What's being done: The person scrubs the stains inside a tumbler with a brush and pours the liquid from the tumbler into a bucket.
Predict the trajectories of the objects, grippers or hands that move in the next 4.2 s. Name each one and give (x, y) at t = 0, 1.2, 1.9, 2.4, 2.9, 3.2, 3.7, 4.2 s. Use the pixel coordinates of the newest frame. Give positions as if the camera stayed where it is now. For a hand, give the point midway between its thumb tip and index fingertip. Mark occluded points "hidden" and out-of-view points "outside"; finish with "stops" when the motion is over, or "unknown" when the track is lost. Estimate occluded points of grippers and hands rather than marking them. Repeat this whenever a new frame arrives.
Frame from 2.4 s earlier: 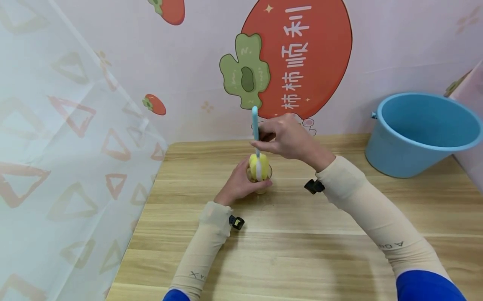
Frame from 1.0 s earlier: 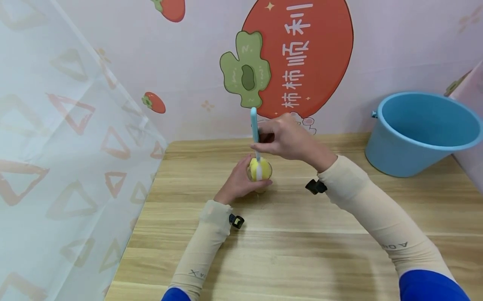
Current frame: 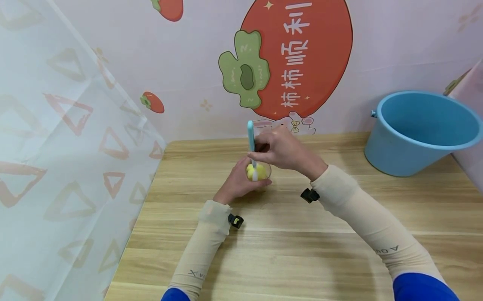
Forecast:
right hand: (248, 155) (252, 149) (252, 152) (246, 154) (253, 147) (247, 153) (252, 149) (253, 149)

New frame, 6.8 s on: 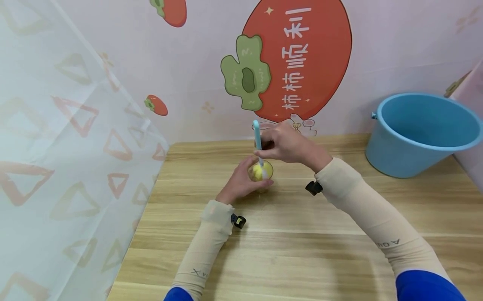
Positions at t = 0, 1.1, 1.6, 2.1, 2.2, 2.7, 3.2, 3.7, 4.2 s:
right hand: (254, 153) (252, 144) (249, 154) (248, 152) (247, 154) (249, 151) (251, 147) (254, 151) (254, 142)

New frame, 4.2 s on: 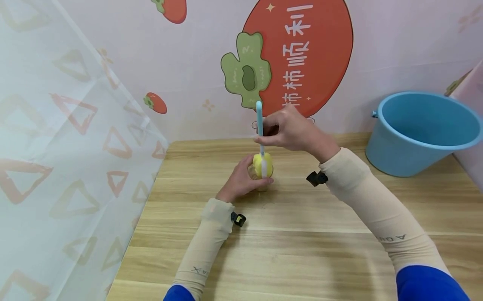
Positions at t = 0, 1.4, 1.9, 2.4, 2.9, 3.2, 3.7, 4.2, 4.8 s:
yellow sponge brush with light blue handle: (261, 140) (256, 145) (254, 149) (254, 150) (258, 145) (255, 149) (260, 149) (258, 147) (257, 152)
right hand: (255, 140) (251, 145) (248, 151) (246, 155) (251, 147) (248, 151) (254, 153) (252, 149) (251, 156)

